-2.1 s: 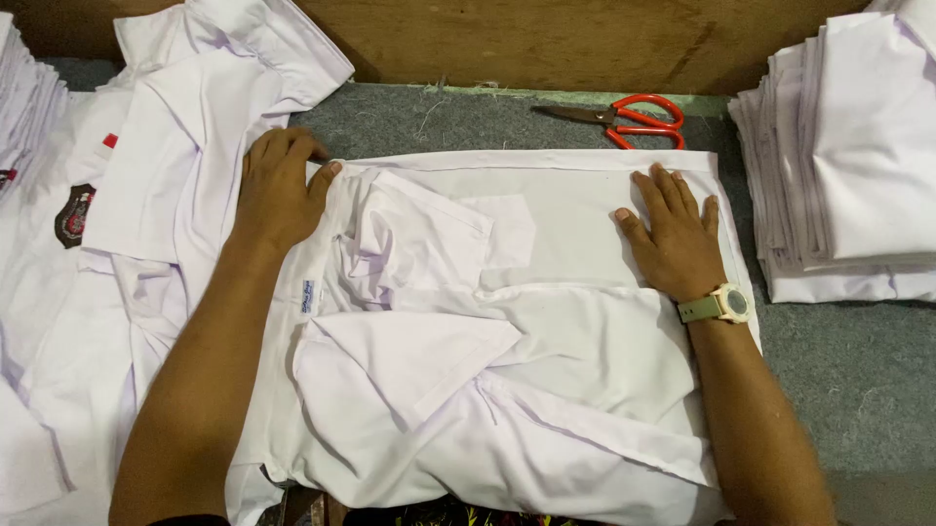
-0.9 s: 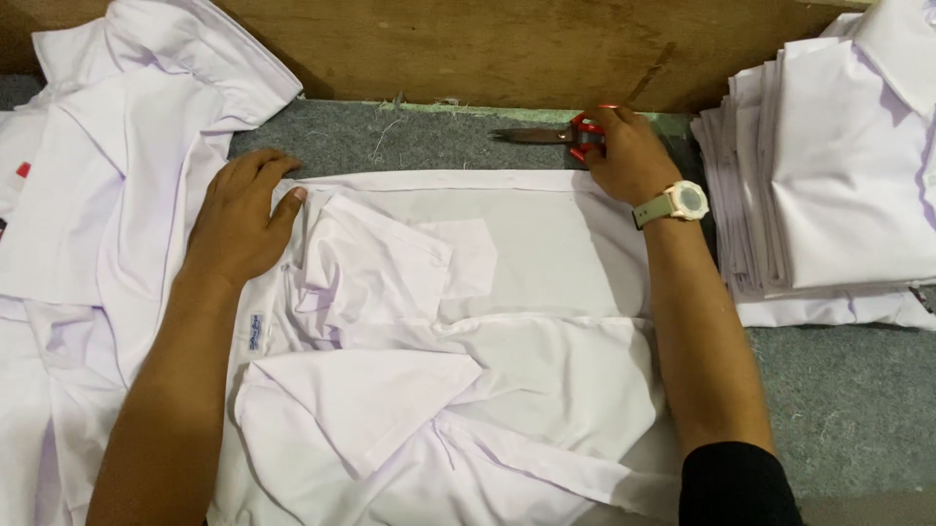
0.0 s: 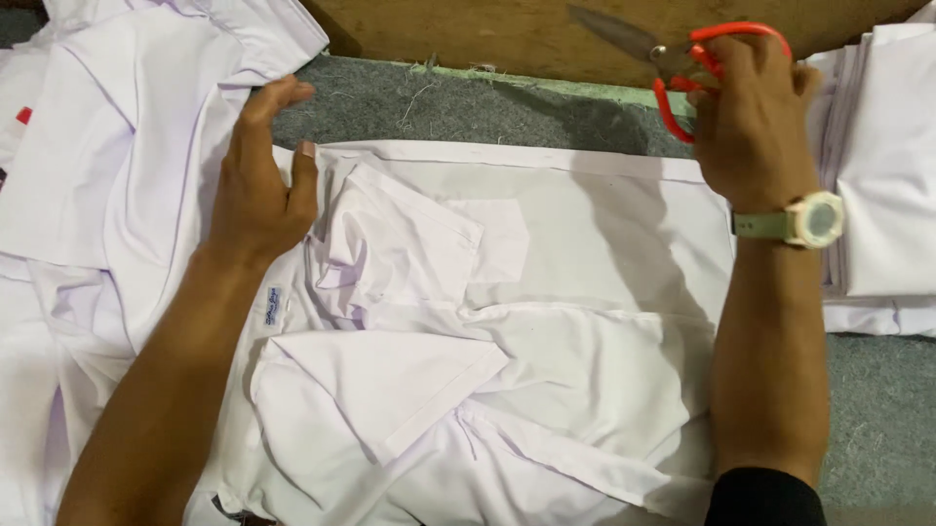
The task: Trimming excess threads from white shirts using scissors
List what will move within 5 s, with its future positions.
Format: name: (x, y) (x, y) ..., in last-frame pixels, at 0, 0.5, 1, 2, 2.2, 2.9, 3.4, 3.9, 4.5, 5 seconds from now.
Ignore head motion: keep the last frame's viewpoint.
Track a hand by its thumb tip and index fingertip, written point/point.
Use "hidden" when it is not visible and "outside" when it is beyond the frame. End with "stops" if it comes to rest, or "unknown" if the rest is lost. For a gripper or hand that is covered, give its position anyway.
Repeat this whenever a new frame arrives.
red-handled scissors: (664, 57) (560, 186) (608, 155) (543, 216) (544, 215) (552, 194) (555, 191) (563, 189) (571, 180) (489, 260)
left hand: (299, 142)/(291, 86) (366, 205)/(370, 173) (327, 388)/(343, 373) (431, 266)/(430, 200) (434, 273)/(431, 209) (412, 249)/(403, 188) (443, 263)/(438, 194) (465, 254)/(467, 251) (389, 218)/(408, 199) (389, 262)/(395, 259)
right hand: (711, 101)/(700, 44) (573, 219)/(589, 174) (611, 192)/(625, 161) (556, 219)/(569, 195) (558, 217)/(571, 193) (578, 217)/(583, 180) (580, 219)/(583, 180) (578, 211)/(590, 172) (587, 211)/(596, 166) (515, 285)/(511, 242)

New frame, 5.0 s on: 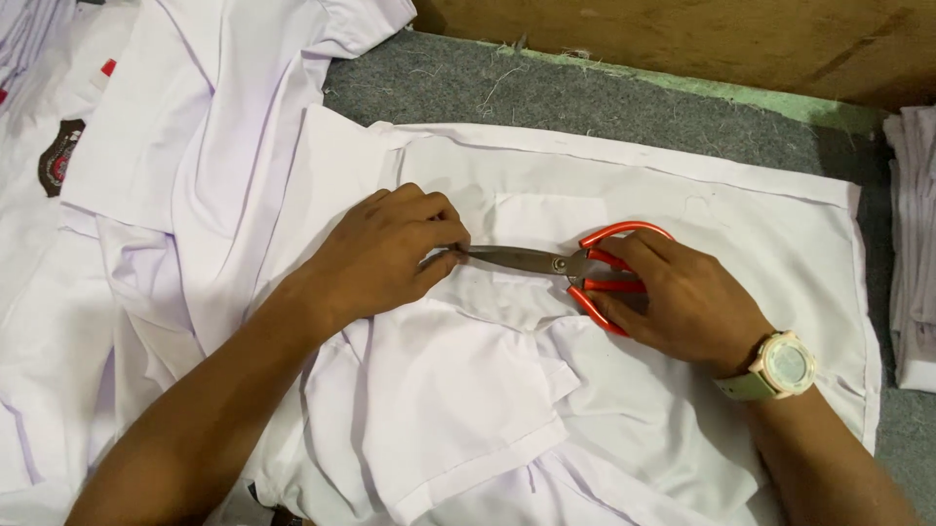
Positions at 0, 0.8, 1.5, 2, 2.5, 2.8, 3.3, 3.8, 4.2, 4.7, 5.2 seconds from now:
red-handled scissors: (570, 266) (576, 274) (571, 272) (570, 271) (565, 271) (561, 269) (555, 266) (567, 266) (589, 254) (574, 257) (572, 262)
left hand: (455, 256)/(461, 254) (459, 245)/(457, 249) (454, 242)/(451, 254) (457, 250)/(463, 251) (458, 242)/(457, 251) (459, 242)/(456, 254) (456, 243)/(455, 251) (311, 136)/(319, 69) (422, 215)/(430, 197) (446, 234)/(446, 242) (454, 240)/(454, 245)
right hand: (593, 297)/(592, 248) (602, 304)/(601, 256) (596, 304)/(597, 254) (593, 302)/(592, 253) (590, 302)/(590, 252) (584, 299)/(584, 255) (581, 292)/(574, 249) (587, 294)/(589, 252) (612, 287)/(616, 238) (585, 285)/(598, 243) (594, 290)/(598, 247)

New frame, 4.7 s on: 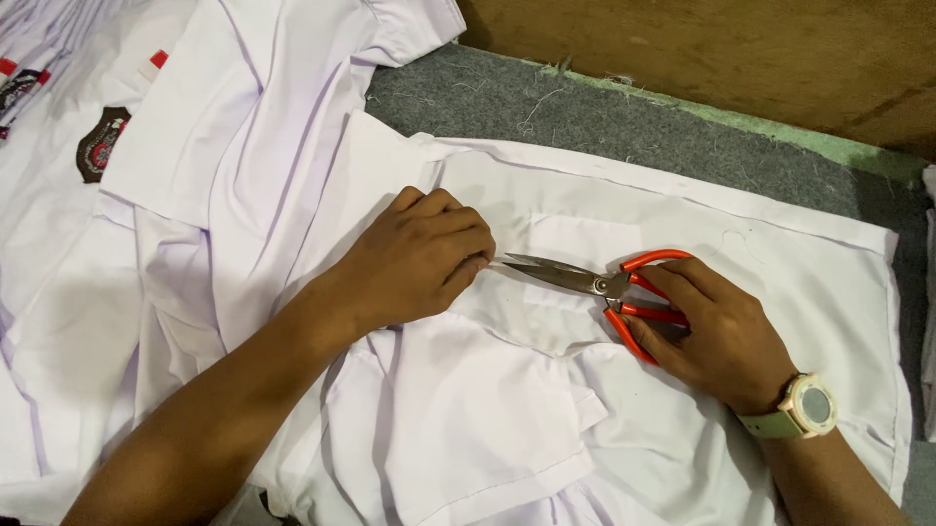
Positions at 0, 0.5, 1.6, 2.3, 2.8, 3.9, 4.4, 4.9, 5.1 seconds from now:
red-handled scissors: (608, 286) (604, 291) (597, 289) (603, 290) (604, 291) (585, 292) (591, 291) (600, 293) (609, 291)
left hand: (480, 253)/(479, 261) (488, 260)/(487, 264) (470, 249)/(494, 252) (486, 270)/(489, 268) (489, 261)/(484, 262) (489, 258)/(484, 259) (485, 259)/(484, 264) (481, 273)/(493, 266) (491, 267)/(490, 270)
right hand: (618, 315)/(634, 274) (626, 321)/(633, 277) (613, 319)/(609, 276) (622, 320)/(623, 273) (626, 321)/(622, 278) (613, 326)/(607, 283) (612, 322)/(612, 277) (615, 321)/(616, 275) (634, 322)/(632, 271)

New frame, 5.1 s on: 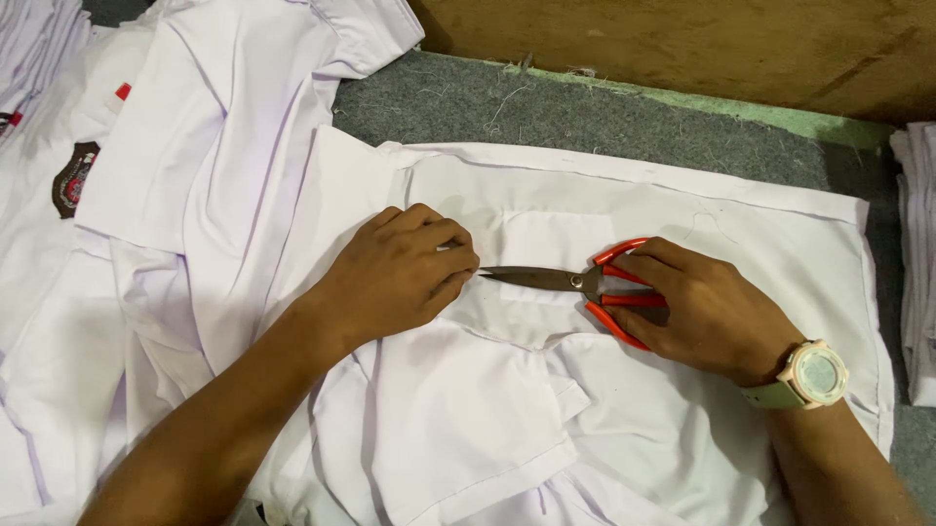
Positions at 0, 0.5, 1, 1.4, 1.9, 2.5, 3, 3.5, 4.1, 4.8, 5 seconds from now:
red-handled scissors: (585, 282) (579, 284) (573, 285) (570, 284) (568, 285) (621, 228) (618, 232) (623, 229) (653, 213) stops
left hand: (466, 268)/(466, 271) (465, 262)/(462, 259) (462, 259)/(462, 262) (465, 258)/(462, 254) (463, 260)/(461, 260) (376, 192)/(396, 112) (405, 182)/(424, 138) (419, 163)/(432, 154) (419, 146)/(423, 145) (431, 168)/(435, 152) (428, 156)/(445, 159)
right hand: (611, 311)/(606, 261) (599, 312)/(591, 272) (591, 316)/(584, 281) (588, 314)/(591, 278) (590, 311)/(588, 276) (633, 262)/(648, 225) (637, 267)/(647, 228) (640, 264)/(644, 223) (655, 241)/(674, 210) stops

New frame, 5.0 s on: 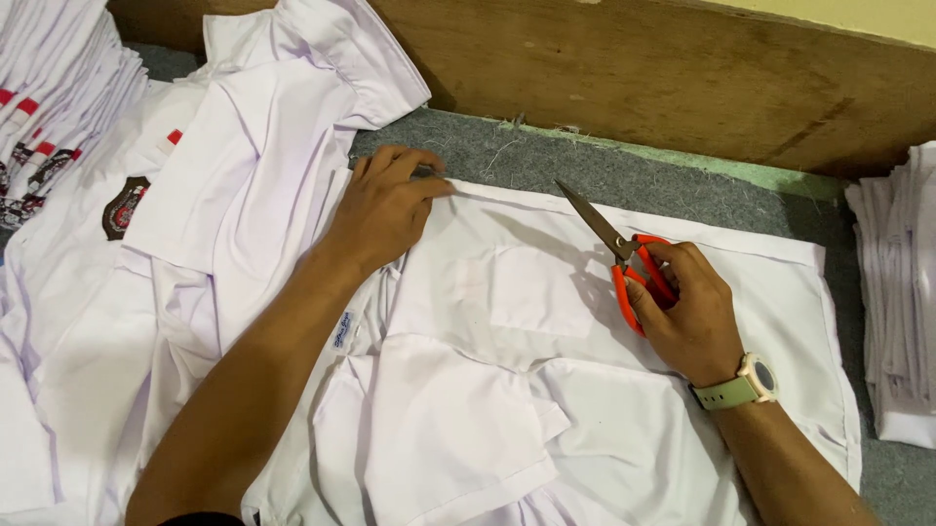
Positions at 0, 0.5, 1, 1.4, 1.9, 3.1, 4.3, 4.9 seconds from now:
red-handled scissors: (624, 248) (621, 250) (623, 248) (624, 250) (624, 250) (619, 250) (613, 258) (556, 317)
left hand: (428, 195)/(443, 199) (455, 206)/(459, 198) (463, 145)/(467, 92) (463, 229)/(465, 228) (428, 239)/(428, 204) (424, 274)/(407, 280) (373, 192)/(376, 171) (352, 153)/(362, 156)
right hand: (628, 275)/(645, 247) (628, 278)/(645, 249) (630, 280)/(641, 250) (627, 278)/(645, 250) (629, 277)/(647, 248) (626, 276)/(644, 247) (623, 291)/(634, 257) (578, 329)/(587, 297)

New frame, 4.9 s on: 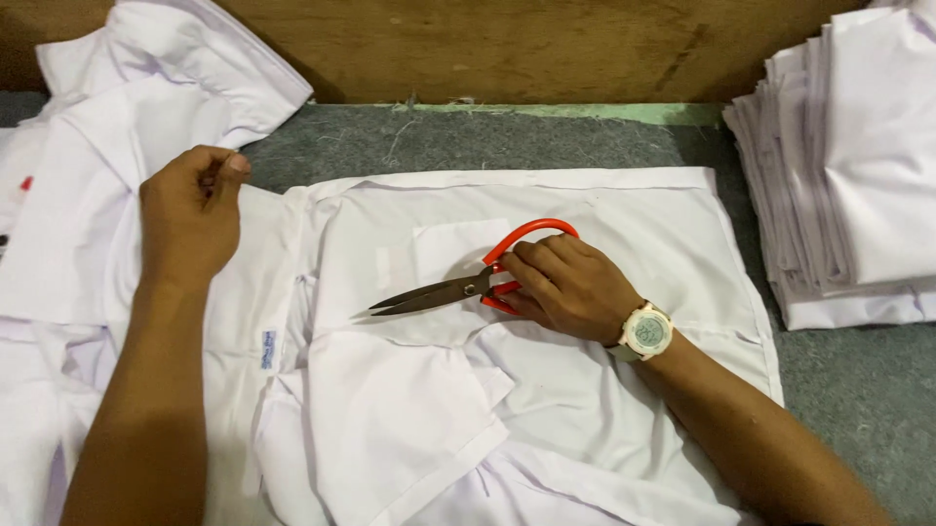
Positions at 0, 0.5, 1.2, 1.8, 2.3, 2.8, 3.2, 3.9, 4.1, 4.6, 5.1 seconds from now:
red-handled scissors: (477, 285) (489, 265) (371, 199) (370, 214) (360, 214) (357, 213) (362, 207) (393, 152) (408, 147) (403, 154) (396, 162)
left hand: (233, 163)/(246, 164) (219, 171)/(209, 148) (253, 205)/(264, 185) (258, 201)/(264, 209) (256, 201)/(263, 207) (256, 201)/(264, 207) (201, 177)/(183, 104) (278, 213)/(276, 190) (308, 224)/(289, 182) (309, 205)/(309, 195) (300, 200)/(298, 196)
right hand: (500, 291)/(502, 259) (513, 280)/(509, 240) (392, 224)/(394, 184) (385, 245)/(393, 203) (378, 240)/(386, 204) (382, 237)/(386, 207) (387, 227)/(386, 192) (404, 185)/(415, 145) (417, 181)/(432, 148) (415, 187)/(429, 156) (404, 194)/(418, 158)

